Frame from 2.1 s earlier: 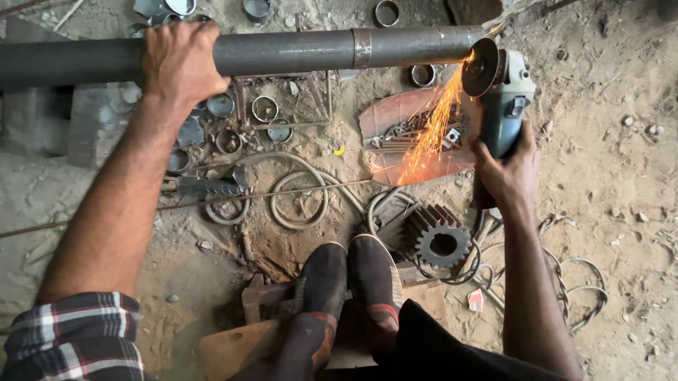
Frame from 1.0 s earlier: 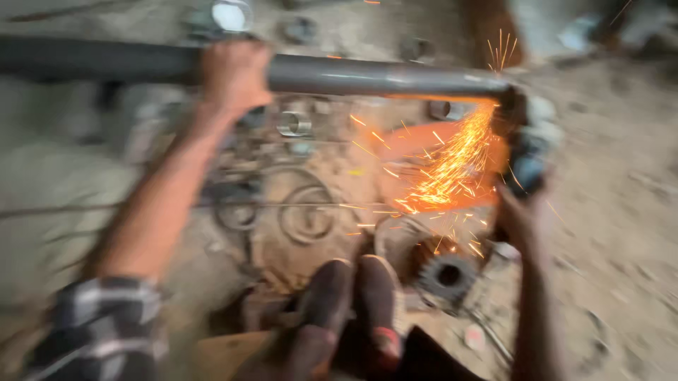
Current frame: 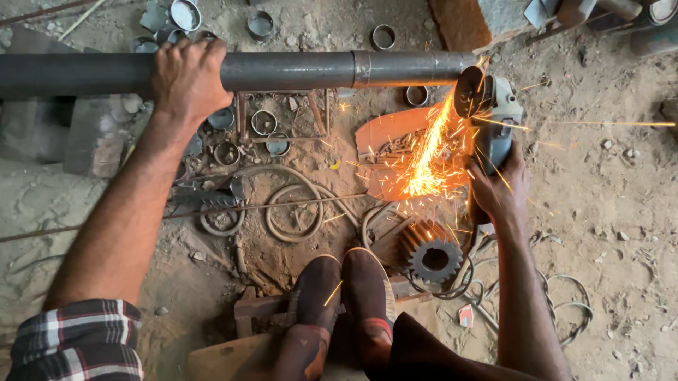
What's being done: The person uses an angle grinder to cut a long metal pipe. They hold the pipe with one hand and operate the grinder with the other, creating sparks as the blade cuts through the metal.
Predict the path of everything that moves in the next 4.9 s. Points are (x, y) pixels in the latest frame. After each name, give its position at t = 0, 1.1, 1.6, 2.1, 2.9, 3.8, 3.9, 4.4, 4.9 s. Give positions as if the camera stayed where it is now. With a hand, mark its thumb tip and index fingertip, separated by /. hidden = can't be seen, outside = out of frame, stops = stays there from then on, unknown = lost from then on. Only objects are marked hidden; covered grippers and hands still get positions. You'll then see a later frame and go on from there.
angle grinder: (494, 129) (499, 150) (496, 153) (483, 136) (479, 132) (485, 124) (486, 122) (490, 118) (502, 116)
long dark metal pipe: (244, 71) (237, 72) (233, 75) (250, 77) (233, 77) (214, 74) (214, 74) (216, 73) (222, 69)
left hand: (226, 81)/(215, 55) (209, 94)/(197, 52) (208, 90)/(197, 53) (204, 91)/(193, 57) (207, 106)/(208, 77) (220, 100)/(217, 68) (221, 98)/(219, 66) (223, 100)/(222, 67) (235, 98)/(227, 62)
right hand: (468, 161)/(496, 143) (472, 180)/(492, 162) (469, 176)/(492, 161) (461, 170)/(494, 147) (456, 164)/(490, 146) (460, 159)/(490, 142) (461, 158)/(491, 140) (466, 156)/(497, 136) (475, 154)/(506, 135)

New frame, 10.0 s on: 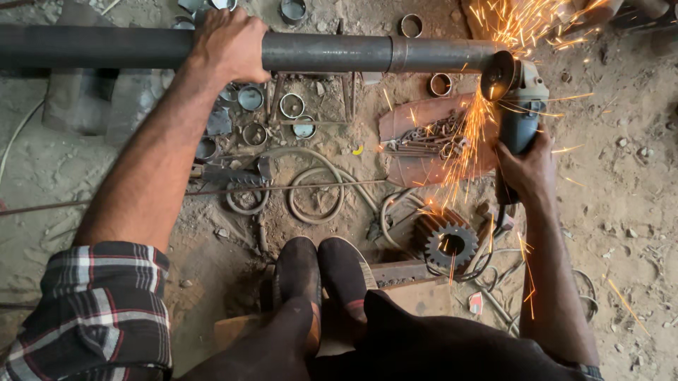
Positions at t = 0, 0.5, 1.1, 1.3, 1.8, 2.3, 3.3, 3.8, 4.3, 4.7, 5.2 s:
angle grinder: (520, 108) (520, 107) (516, 110) (516, 111) (539, 140) (508, 148) (513, 113) (509, 116) (518, 107) stops
long dark metal pipe: (260, 52) (261, 52) (261, 52) (261, 52) (286, 63) (313, 66) (267, 65) (266, 62) stops
left hand: (259, 75)/(257, 38) (260, 75)/(255, 38) (262, 74)/(257, 38) (261, 72)/(257, 35) (253, 88)/(246, 28) (244, 94)/(236, 69) (247, 91)/(240, 65) (249, 90)/(246, 60) (251, 91)/(250, 57) (254, 89)/(248, 50) (254, 87)/(246, 49)
right hand: (494, 144)/(522, 127) (494, 141)/(521, 123) (490, 144)/(520, 127) (490, 145)/(523, 126) (505, 171)/(525, 160) (486, 173)/(508, 156) (487, 139)/(517, 132) (484, 143)/(515, 132) (489, 136)/(516, 122) stops

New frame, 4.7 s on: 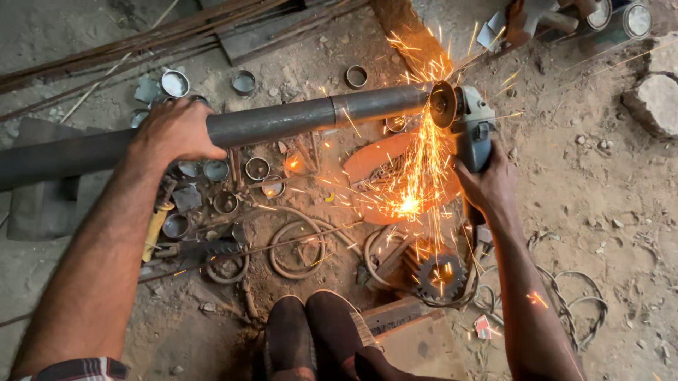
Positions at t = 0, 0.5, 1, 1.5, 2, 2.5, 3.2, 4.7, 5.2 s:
left hand: (220, 158)/(209, 123) (220, 156)/(207, 122) (223, 155)/(209, 123) (221, 153)/(209, 118) (223, 153)/(214, 112) (223, 151)/(213, 111) (225, 149)/(213, 112) (215, 138)/(208, 110) (219, 152)/(203, 122)

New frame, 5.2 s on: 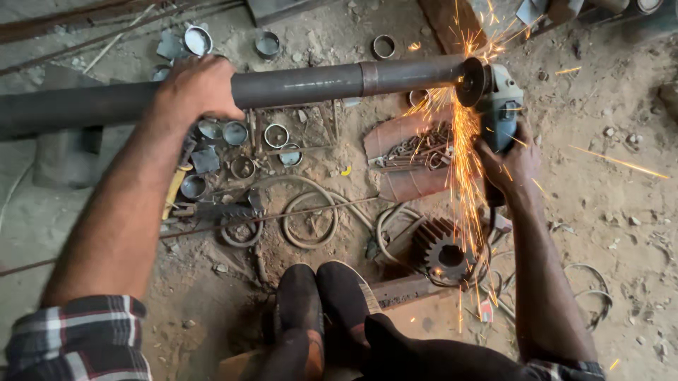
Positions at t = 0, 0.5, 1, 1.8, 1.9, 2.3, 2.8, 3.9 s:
left hand: (238, 117)/(223, 85) (233, 111)/(227, 82) (237, 109)/(231, 72) (237, 108)/(228, 74) stops

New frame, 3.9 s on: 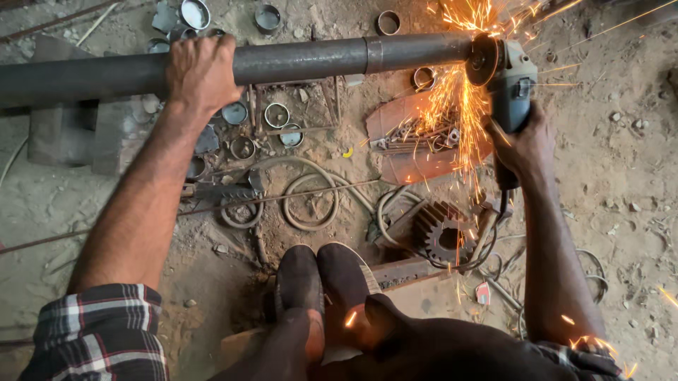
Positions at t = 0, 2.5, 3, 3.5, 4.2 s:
angle grinder: (511, 89) (477, 165) (479, 168) (470, 168) (454, 177)
long dark metal pipe: (246, 65) hidden (296, 76) (298, 76) (292, 78)
right hand: (486, 121)/(515, 111) (455, 189)/(470, 175) (454, 190)/(475, 178) (459, 188)/(464, 179) (470, 193)/(443, 184)

